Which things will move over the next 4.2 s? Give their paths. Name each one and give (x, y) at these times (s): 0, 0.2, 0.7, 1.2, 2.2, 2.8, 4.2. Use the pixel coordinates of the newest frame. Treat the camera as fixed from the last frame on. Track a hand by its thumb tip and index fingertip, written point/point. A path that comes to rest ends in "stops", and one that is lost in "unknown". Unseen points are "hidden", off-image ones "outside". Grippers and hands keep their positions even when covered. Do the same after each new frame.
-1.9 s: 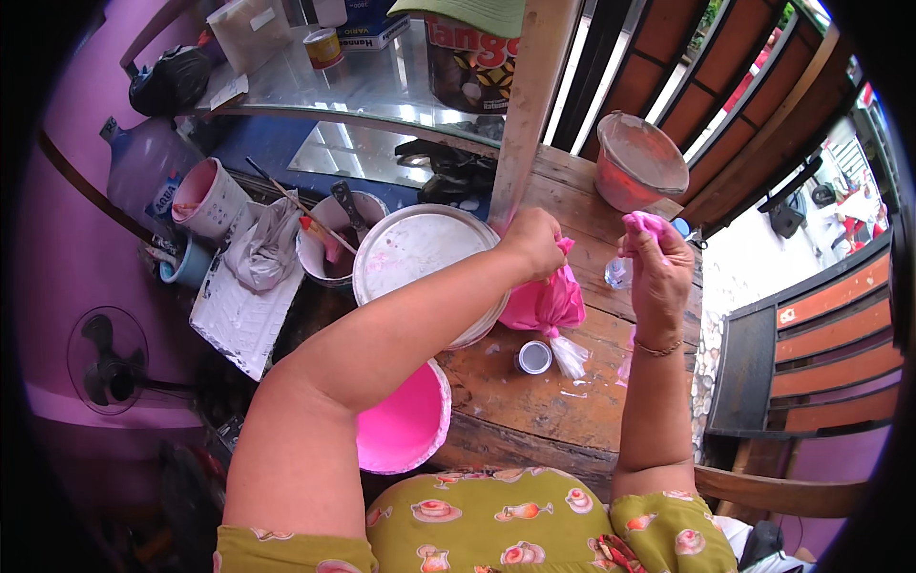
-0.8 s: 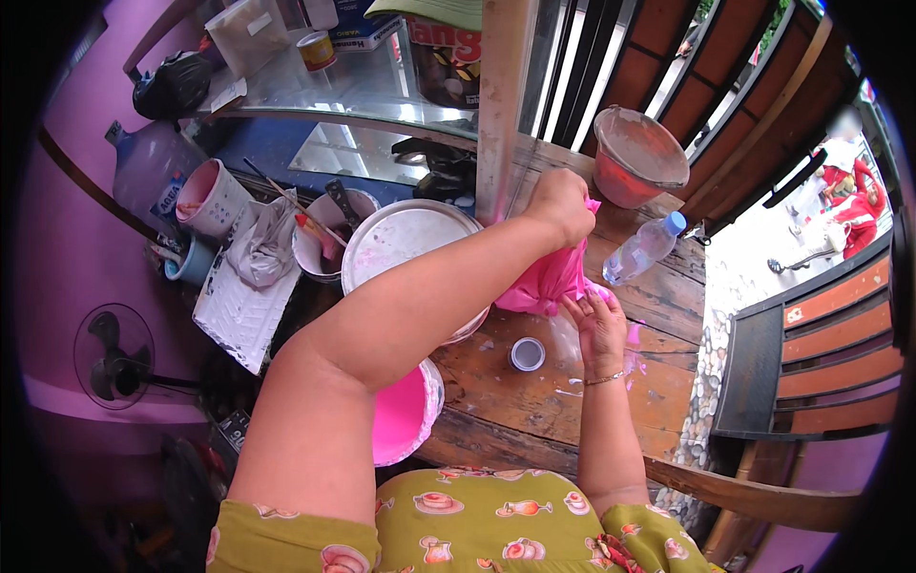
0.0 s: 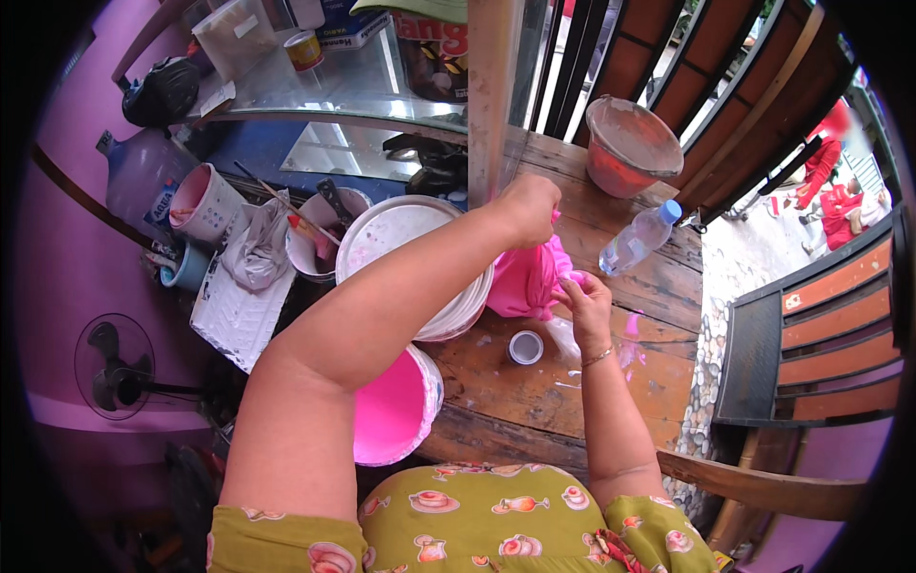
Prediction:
knotted plastic bag of pink paint: (530, 279) (525, 279) (520, 277) (536, 281) (539, 291) (551, 290) (557, 300)
left hand: (546, 221)/(545, 214) (540, 219)/(543, 213) (528, 214)/(533, 216) (527, 224)/(529, 222) (535, 239)/(542, 237) (560, 249)/(567, 238) (560, 258)/(568, 247)
right hand: (561, 279)/(560, 276) (555, 275)/(556, 270) (536, 265)/(536, 260) (572, 292)/(572, 284) (397, 394)/(392, 386) (395, 393)/(397, 367) (411, 449)/(395, 405)

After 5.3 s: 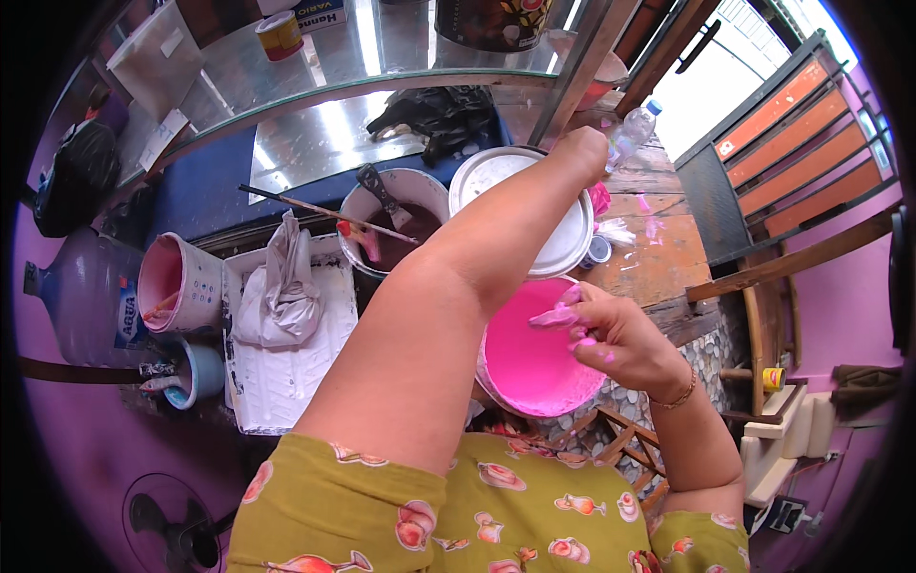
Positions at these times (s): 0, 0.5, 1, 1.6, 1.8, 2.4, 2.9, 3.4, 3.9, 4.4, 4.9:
knotted plastic bag of pink paint: (600, 201) (597, 200) (601, 202) (593, 203) (591, 204) (575, 198) (571, 198) (568, 198) (580, 197) (581, 196) (566, 203)
left hand: (591, 174)/(592, 161) (584, 170)/(586, 164) (584, 170)/(587, 166) (571, 165)/(574, 161) (576, 168)/(575, 159) (566, 157)/(552, 145) (551, 154)/(540, 149) (545, 176)/(536, 171) (556, 167)/(554, 170) (559, 170)/(556, 171) (570, 171)/(564, 175)
right hand: (574, 354)/(542, 327) (541, 333)/(557, 284) (493, 327)/(479, 291) (539, 332)/(538, 303) (549, 344)/(537, 320) (612, 334)/(613, 309) (677, 310)/(675, 297) (680, 257)/(676, 249) (633, 208)/(628, 200) (594, 183)/(584, 180) (588, 161)/(574, 170)

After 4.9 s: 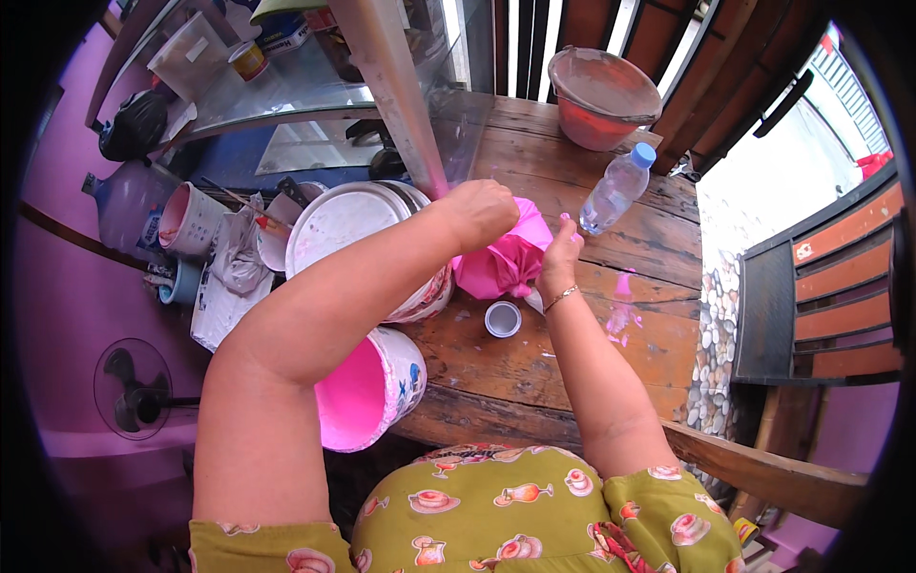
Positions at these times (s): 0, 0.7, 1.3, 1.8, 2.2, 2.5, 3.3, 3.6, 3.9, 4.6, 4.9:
knotted plastic bag of pink paint: (504, 255) (509, 220) (522, 217) (519, 215) (518, 217) (517, 221) (513, 217) (500, 226) (489, 237) (495, 218) (507, 214)
small clear water bottle with blue cap: (617, 191) (637, 189) stops
left hand: (492, 219)/(489, 222) (488, 227)/(487, 228) (489, 228)/(492, 230) (487, 235)/(494, 230) (490, 230)/(488, 227) (497, 219)/(492, 217) (491, 200)/(488, 194) (493, 198)/(497, 187) (495, 190)/(504, 170) (262, 357)/(251, 334) (273, 423)/(262, 413)
right hand: (563, 213)/(556, 219) (516, 142)/(537, 146) (713, 216)/(711, 227) (720, 219)/(718, 238) (617, 182)/(613, 184) (571, 189)/(564, 200) (533, 185)/(552, 182) (505, 200)/(516, 176) (485, 204)/(496, 173) (479, 187)/(496, 169) (476, 164)/(493, 150)

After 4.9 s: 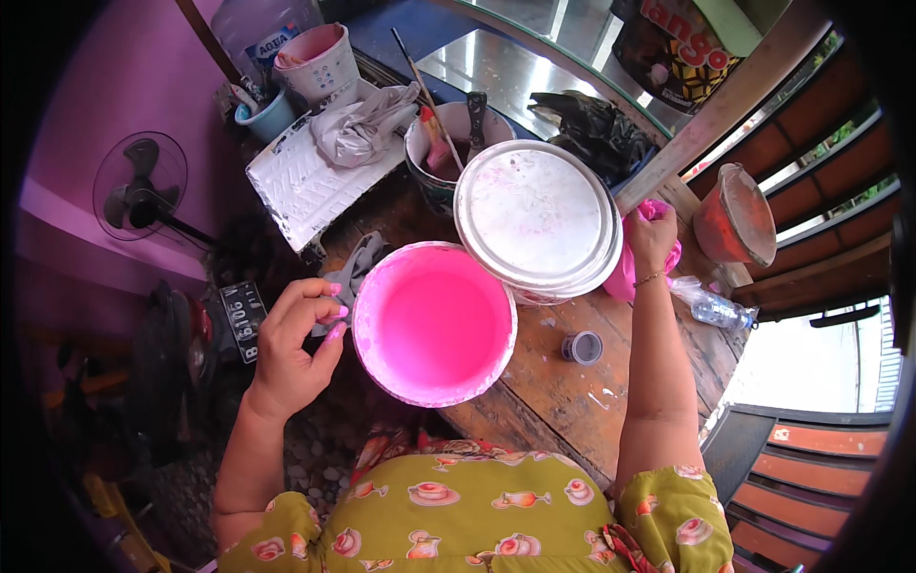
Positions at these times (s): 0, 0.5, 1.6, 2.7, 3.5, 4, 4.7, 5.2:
knotted plastic bag of pink paint: (627, 261) (632, 256) (668, 253) (664, 264) (649, 259) (631, 247) (625, 263) (625, 265)
left hand: (336, 327)/(336, 311) (312, 339)/(310, 325) (258, 317)/(254, 303) (316, 205)/(311, 182) (294, 243)/(288, 220) (293, 255)/(285, 235) (297, 254)/(286, 230) (289, 273)/(277, 247)
right hand: (633, 205)/(650, 204) (641, 216)/(657, 210) (690, 215)/(699, 217) (674, 238)/(700, 233) (654, 237)/(688, 232) (641, 209)/(663, 206) (644, 222)/(662, 214) (620, 226)/(652, 219)

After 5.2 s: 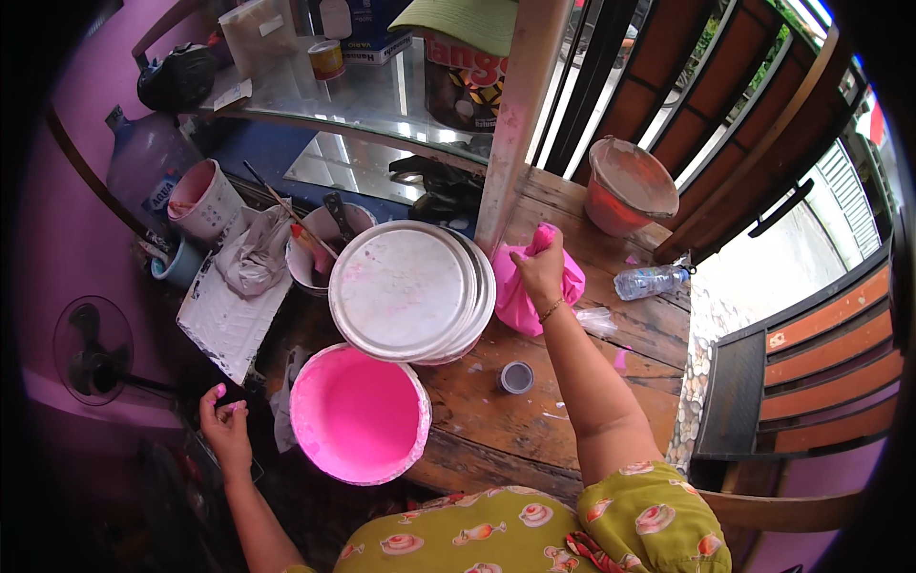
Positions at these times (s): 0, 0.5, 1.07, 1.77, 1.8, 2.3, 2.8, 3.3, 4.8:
knotted plastic bag of pink paint: (530, 285) (526, 285) (530, 288) (571, 302) (572, 303) (584, 306) (583, 336) (591, 344) (653, 209)
dusty red plastic bucket: (630, 186) (630, 186) (630, 186) (631, 187) (629, 187) (620, 196) (568, 233) (576, 243) (573, 243)
left hand: (240, 405)/(222, 386) (219, 388)/(205, 367) (311, 369)/(314, 327) (613, 198)/(627, 183) (612, 200)/(627, 184) (610, 223)/(627, 191) (535, 281)/(555, 254) (555, 290)/(571, 259) (574, 280)/(537, 247)
right hand: (510, 252)/(539, 231) (533, 236)/(566, 230) (527, 260)/(560, 249) (569, 300)/(596, 295) (572, 304)/(598, 299) (584, 312)/(607, 308) (607, 321)/(628, 318) (612, 304)/(636, 298) (675, 82)/(708, 91)

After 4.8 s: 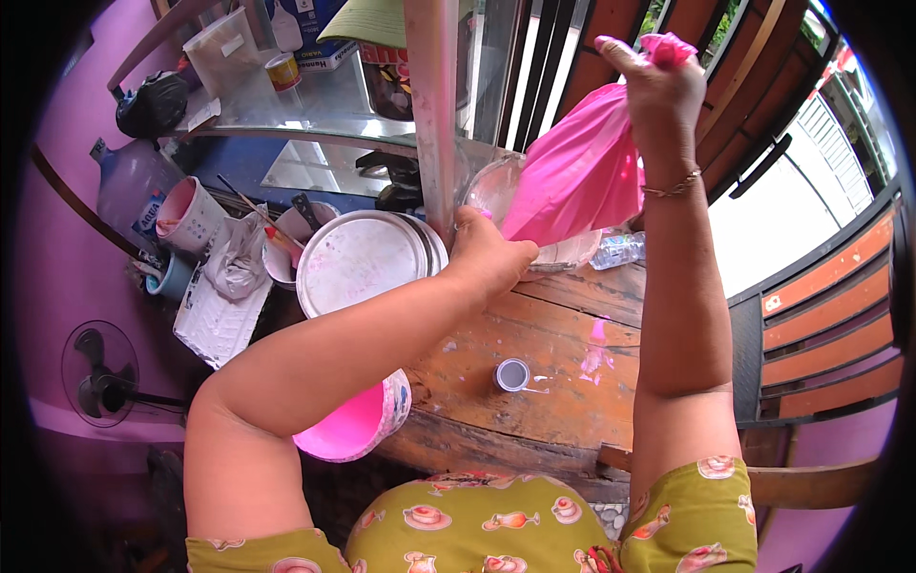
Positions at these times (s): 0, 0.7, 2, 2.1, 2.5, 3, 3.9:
knotted plastic bag of pink paint: (584, 169) (543, 199) (519, 224) (525, 222) (522, 227) (508, 224) (522, 227)
left hand: (527, 251)/(491, 223) (535, 227)/(516, 223) (505, 234)/(479, 204) (508, 233)/(481, 204) (511, 232)/(481, 204) (442, 311)/(445, 257) (216, 508)/(192, 481)
right hand: (600, 41)/(640, 45) (539, 120)/(572, 112) (512, 209)/(541, 188) (517, 205)/(543, 189) (508, 206)/(536, 187) (504, 231)/(519, 189) (604, 192)/(628, 177)

